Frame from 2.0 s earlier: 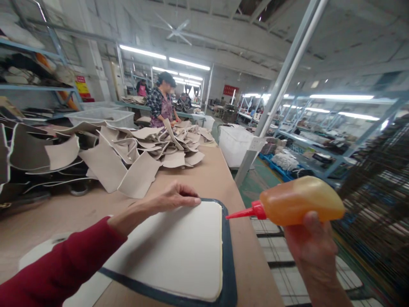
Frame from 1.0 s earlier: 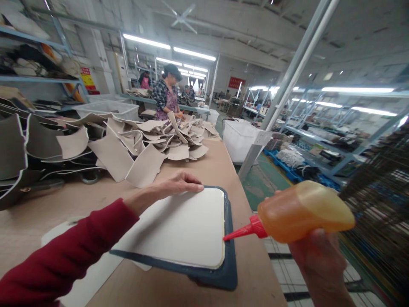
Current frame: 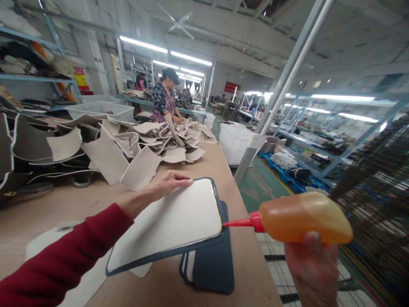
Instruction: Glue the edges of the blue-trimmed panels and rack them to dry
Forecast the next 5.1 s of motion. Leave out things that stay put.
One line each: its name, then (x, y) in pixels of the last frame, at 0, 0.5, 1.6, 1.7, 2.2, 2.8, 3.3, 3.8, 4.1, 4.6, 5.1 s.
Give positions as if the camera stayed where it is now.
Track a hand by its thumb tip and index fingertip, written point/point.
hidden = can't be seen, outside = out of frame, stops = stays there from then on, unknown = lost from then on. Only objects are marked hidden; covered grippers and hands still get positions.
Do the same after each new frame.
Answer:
amber glue bottle with red nozzle: (300, 219) (300, 231) (324, 204) (325, 206) (327, 213) (329, 220) (328, 243) (327, 219) (298, 240) (265, 230) (255, 236)
white panel with blue trim: (173, 223) (173, 224) (193, 258) (195, 264) (212, 302) outside (199, 286) (192, 282) (183, 241) (204, 228) (198, 268)
left hand: (197, 184)/(192, 188) (195, 180)/(193, 185) (223, 224)/(220, 223) (228, 233)/(224, 231) (251, 271)/(247, 264) (251, 264)/(246, 258) (230, 233)/(223, 230) (219, 221)/(212, 223) (205, 198)/(200, 199) (191, 190)/(188, 194) (188, 224)/(179, 219)
right hand: (307, 225)/(310, 208) (301, 234)/(310, 228) (353, 207)/(326, 183) (355, 210)/(325, 184) (363, 222)/(323, 184) (366, 227)/(318, 188) (358, 251)/(320, 211) (349, 230)/(332, 200) (321, 244)/(302, 211) (282, 230)/(265, 220) (267, 234)/(255, 226)

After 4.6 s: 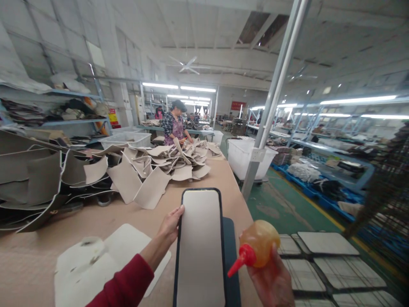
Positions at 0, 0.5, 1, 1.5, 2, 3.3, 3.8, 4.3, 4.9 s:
amber glue bottle with red nozzle: (258, 244) (254, 253) (250, 252) (260, 241) (280, 214) (290, 227) (287, 233) (285, 236) (284, 241)
white panel with blue trim: (201, 243) (199, 290) (200, 289) (198, 287) (196, 254) (202, 254) (199, 257) stops
left hand: (189, 205)/(187, 209) (190, 241)/(182, 236) (189, 241)/(189, 237) (189, 279)/(185, 267) (176, 255)/(172, 240) (179, 256)/(179, 235) (181, 250)/(182, 228) (184, 244)/(185, 223) (187, 236)/(191, 220)
right hand: (273, 243)/(259, 233) (264, 250)/(254, 242) (260, 248)/(250, 243) (270, 238)/(262, 234) (288, 216)/(288, 206) (296, 229)/(300, 219) (293, 236)/(297, 224) (291, 240)/(295, 226) (291, 245)/(292, 230)

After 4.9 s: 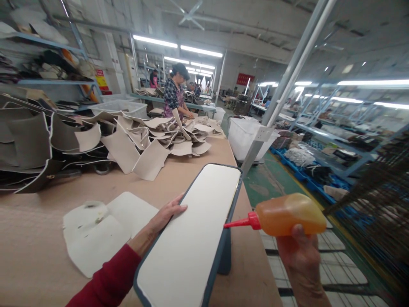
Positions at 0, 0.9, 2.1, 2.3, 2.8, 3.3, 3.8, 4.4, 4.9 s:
amber glue bottle with red nozzle: (287, 216) (282, 220) (282, 228) (281, 229) (279, 228) (285, 230) (290, 239) (283, 241) (271, 242)
white panel with blue trim: (197, 225) (197, 223) (196, 215) (196, 214) (193, 205) (192, 198) (197, 198) stops
left hand: (188, 206)/(191, 192) (189, 200)/(191, 188) (188, 196)/(192, 187) (187, 195)/(191, 186) (183, 190)/(182, 183) (181, 189)/(181, 184) (182, 193)/(182, 190) stops
right hand: (295, 220)/(295, 207) (289, 225)/(289, 208) (289, 235)/(288, 212) (289, 235)/(288, 212) (287, 234)/(286, 213) (287, 233)/(294, 222) (289, 239)/(306, 237) (280, 241)/(297, 239) (270, 243)/(288, 241)

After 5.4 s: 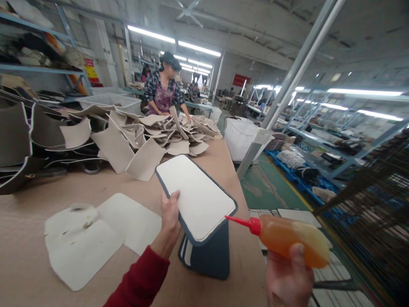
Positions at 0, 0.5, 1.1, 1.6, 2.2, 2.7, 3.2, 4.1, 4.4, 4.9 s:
amber glue bottle with red nozzle: (291, 239) (294, 244) (301, 236) (295, 229) (310, 192) (307, 184) (303, 199) (287, 211) (277, 229) (261, 237)
white panel with blue trim: (194, 196) (198, 195) (198, 195) (202, 200) (207, 207) (206, 213) (206, 214) (199, 222) (195, 214) (181, 184)
left hand: (179, 191)/(175, 188) (184, 190)/(179, 189) (182, 189)/(178, 187) (186, 188)/(182, 181) (192, 201)/(189, 186) (192, 206)/(187, 186) (194, 204)/(188, 185) (187, 202)/(187, 184) (184, 198)/(181, 185) (183, 189)/(182, 183)
right hand: (296, 242)/(300, 233) (293, 244)/(303, 242) (303, 234)/(315, 230) (307, 234)/(296, 224) (325, 193)/(316, 183) (317, 187)/(316, 178) (313, 202)/(312, 190) (297, 213)/(293, 200) (291, 230)/(283, 212) (277, 236)/(260, 224)

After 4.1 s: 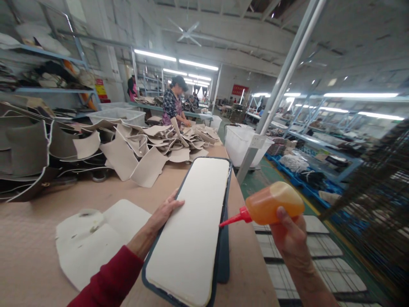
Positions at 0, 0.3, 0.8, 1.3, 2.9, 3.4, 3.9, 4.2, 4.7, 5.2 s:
amber glue bottle with red nozzle: (272, 204) (263, 221) (254, 234) (237, 215) (293, 210) (296, 217) (300, 223) (302, 227) (300, 229) (292, 227)
white panel with blue trim: (196, 220) (192, 214) (180, 187) hidden hidden hidden (180, 235) (182, 232) (187, 230) (191, 229)
left hand: (185, 201)/(186, 186) (182, 198)/(180, 187) (183, 192)/(182, 186) unknown
right hand: (278, 205)/(277, 194) (273, 220)/(270, 206) (268, 231)/(254, 222) (248, 216)/(241, 209) (305, 214)/(295, 196) (310, 223)/(296, 200) (314, 231)/(306, 206) (308, 233)/(315, 218) (300, 231)/(310, 226) (291, 228)/(304, 223)

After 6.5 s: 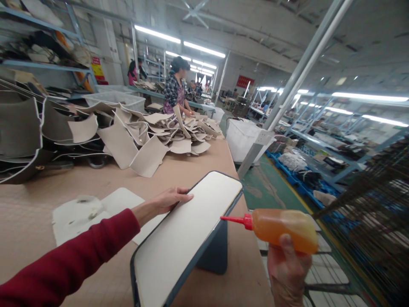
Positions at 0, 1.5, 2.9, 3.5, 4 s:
amber glue bottle with red nozzle: (281, 229) (271, 233) (251, 248) (311, 218) (339, 211)
white panel with blue trim: (191, 226) (192, 221) (191, 204) (191, 210) (191, 218)
left hand: (197, 198)/(199, 197) (197, 193)/(196, 194) (192, 182)/(189, 183) (196, 188)/(194, 186) (192, 200)/(192, 191)
right hand: (281, 231)/(292, 226) (270, 236)/(280, 224) (261, 254)/(263, 233) (334, 219)/(315, 206) (356, 217)/(353, 201)

